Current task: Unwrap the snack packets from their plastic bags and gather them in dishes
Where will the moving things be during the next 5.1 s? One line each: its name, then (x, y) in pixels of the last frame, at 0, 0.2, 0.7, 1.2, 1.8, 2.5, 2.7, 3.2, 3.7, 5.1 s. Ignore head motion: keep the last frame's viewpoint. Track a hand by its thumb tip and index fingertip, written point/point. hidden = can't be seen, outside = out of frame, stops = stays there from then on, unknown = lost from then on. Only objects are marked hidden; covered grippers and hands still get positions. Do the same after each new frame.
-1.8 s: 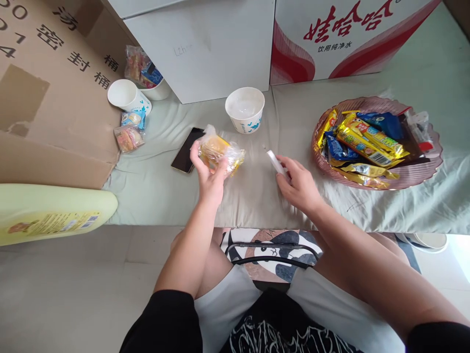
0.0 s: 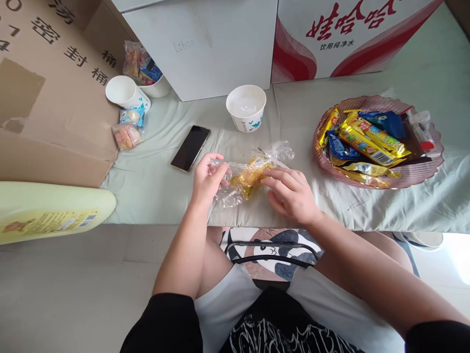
clear plastic bag: (251, 176) (251, 177) (246, 179) (249, 180) (252, 185) (265, 175) (249, 164) (225, 149) (231, 152) (236, 166)
yellow snack packets: (251, 175) (251, 179) (249, 181) (254, 182) (255, 185) (284, 179) (288, 179) (375, 148) (352, 137) (373, 92)
left hand: (228, 165)/(225, 165) (229, 166)/(226, 170) (213, 154)/(209, 161) (213, 158)/(207, 155) (230, 165)/(230, 175) (256, 159)/(254, 179) (228, 151)/(229, 171) (211, 146)/(211, 164) (221, 142)/(218, 163) (231, 147)/(222, 168)
right hand: (273, 189)/(259, 182) (269, 182)/(258, 176) (269, 197)/(259, 189) (280, 183)/(282, 166) (272, 191)/(268, 192) (277, 189)/(275, 175) (292, 182)/(281, 172) (346, 175)/(371, 129) (330, 135)/(355, 112) (359, 95)/(377, 89)

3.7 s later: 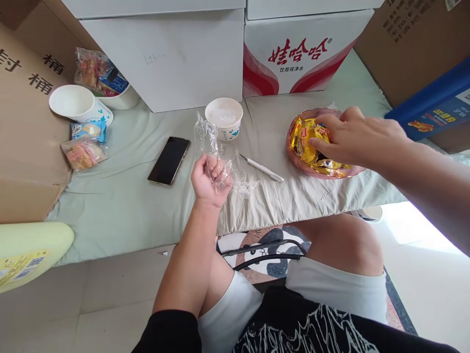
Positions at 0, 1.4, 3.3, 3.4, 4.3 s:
clear plastic bag: (219, 161) (225, 173) (262, 191) (264, 192) (267, 186)
yellow snack packets: (316, 140) (323, 106) (334, 112) stops
left hand: (207, 152)/(207, 172) (217, 156)/(212, 177) (225, 176)/(221, 182) (217, 165)/(212, 172) (219, 190)/(217, 172)
right hand: (301, 140)/(314, 121) (315, 109)/(325, 104) (294, 161)/(294, 164) unknown

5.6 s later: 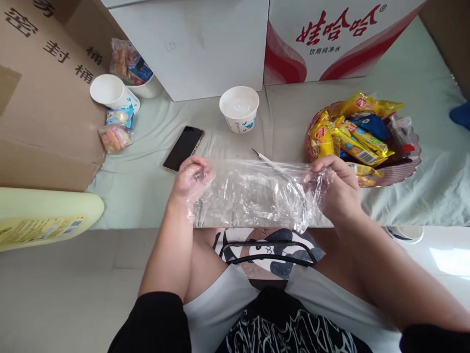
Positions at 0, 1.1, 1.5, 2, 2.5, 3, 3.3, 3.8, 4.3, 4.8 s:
clear plastic bag: (257, 194) (279, 258) (268, 168) (259, 189) (254, 188) (255, 182) (262, 190) (260, 175) (267, 177) (263, 178)
left hand: (204, 162)/(198, 169) (233, 179)/(246, 158) (263, 190)/(265, 177) (234, 169)/(240, 181) (243, 181)/(237, 156) (247, 183)/(248, 176) (236, 181)/(235, 180) (237, 172)/(227, 164) (269, 189)/(264, 165) (266, 185)/(256, 177)
right hand: (321, 167)/(321, 175) (256, 229)/(257, 224) (270, 185)/(272, 184) (279, 184)/(285, 190) (270, 185)/(283, 160) (267, 188)/(268, 190) (279, 180)/(276, 180) (273, 181)/(280, 172) (266, 188)/(270, 187) (271, 181)/(277, 174)

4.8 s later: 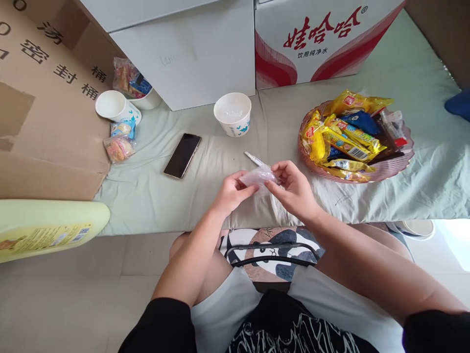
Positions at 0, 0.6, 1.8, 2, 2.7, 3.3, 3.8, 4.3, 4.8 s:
white paper cup with blue print: (233, 114) (241, 112) (447, 3) (418, 29) (420, 14) (420, 14) hidden hidden hidden
pink translucent dish of snacks: (355, 140) (355, 140) (379, 125) (404, 117) (453, 89) (430, 48) outside (417, 7) (417, 7)
left hand: (259, 185)/(251, 178) (230, 109)/(232, 107) (396, 47)/(404, 34) (394, 51)/(402, 44) (315, 100)/(320, 97) (313, 117)/(315, 110) (309, 121)/(312, 113) (314, 123)/(318, 114) (227, 157)/(235, 172)
right hand: (264, 181)/(270, 174) (268, 178)/(266, 177) (351, 164)/(350, 171) (368, 154)/(369, 161) (408, 129)/(395, 131) (396, 86)/(396, 82) (378, 32)/(386, 13) (361, 103)/(363, 95) (335, 178)/(331, 170)

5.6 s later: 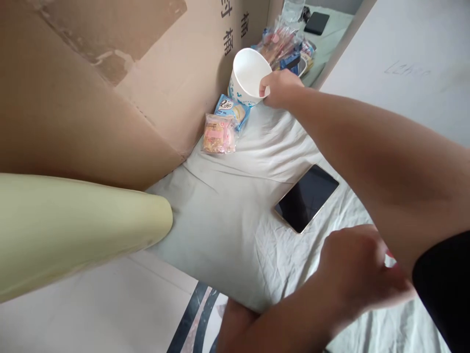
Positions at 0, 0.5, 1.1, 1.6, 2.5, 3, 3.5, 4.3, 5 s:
white utility knife: (445, 293) (445, 293) (445, 293) (445, 293) (445, 293) (445, 293) (445, 293) (445, 293) (421, 272)
white paper cup with blue print: (249, 77) (255, 77) (303, 183) outside outside outside outside outside outside
white rectangular dish: (292, 69) (290, 80) (303, 134) outside outside outside outside outside outside
multicolored snack packets in clear bag: (283, 49) (297, 46) (337, 116) outside outside outside outside outside outside
left hand: (410, 269)/(380, 266) (426, 261)/(407, 275) (456, 297)/(432, 304) outside/(464, 322) (440, 228)/(435, 217) (444, 227)/(423, 216) (453, 229)/(426, 215) (429, 230)/(415, 221) (445, 304)/(466, 309)
right hand: (265, 101)/(260, 93) (277, 96)/(269, 90) (320, 182)/(305, 175) outside outside outside outside outside outside

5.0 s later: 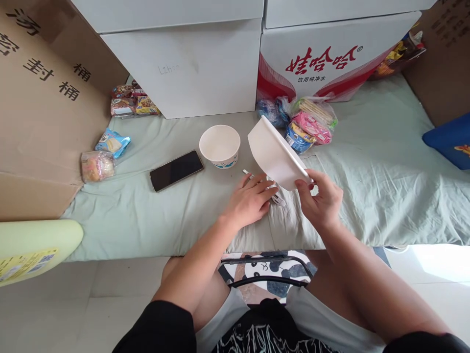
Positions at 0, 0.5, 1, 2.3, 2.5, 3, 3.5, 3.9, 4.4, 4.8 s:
white utility knife: (261, 186) (267, 215) (257, 212) (257, 212) (257, 212) (249, 213) (281, 206) (266, 207) (259, 210) (261, 218)
white paper cup with blue print: (220, 147) (220, 147) (220, 158) (223, 165) stops
white rectangular dish: (278, 154) (279, 169) (273, 164) (277, 168) stops
pink snack packet in clear bag: (312, 127) (312, 127) (312, 127) (382, 120) (286, 191) (177, 171) (216, 177) (243, 179) (188, 173) (231, 187)
left hand: (265, 198)/(275, 195) (261, 217)/(259, 223) (219, 179)/(218, 180) (229, 182)/(216, 167) (256, 223)/(255, 184) (186, 180)/(191, 161) (228, 196)/(217, 168) (248, 202)/(239, 165) (169, 190)/(202, 158) (220, 204)/(231, 172)
right hand: (299, 179)/(296, 174) (284, 196)/(278, 194) (281, 192)/(274, 193) (350, 154)/(370, 139) (285, 205)/(299, 199) (261, 216)/(255, 213) (282, 222)/(278, 218) (266, 217)/(268, 227) (270, 220)/(265, 219) (268, 221)/(267, 221)

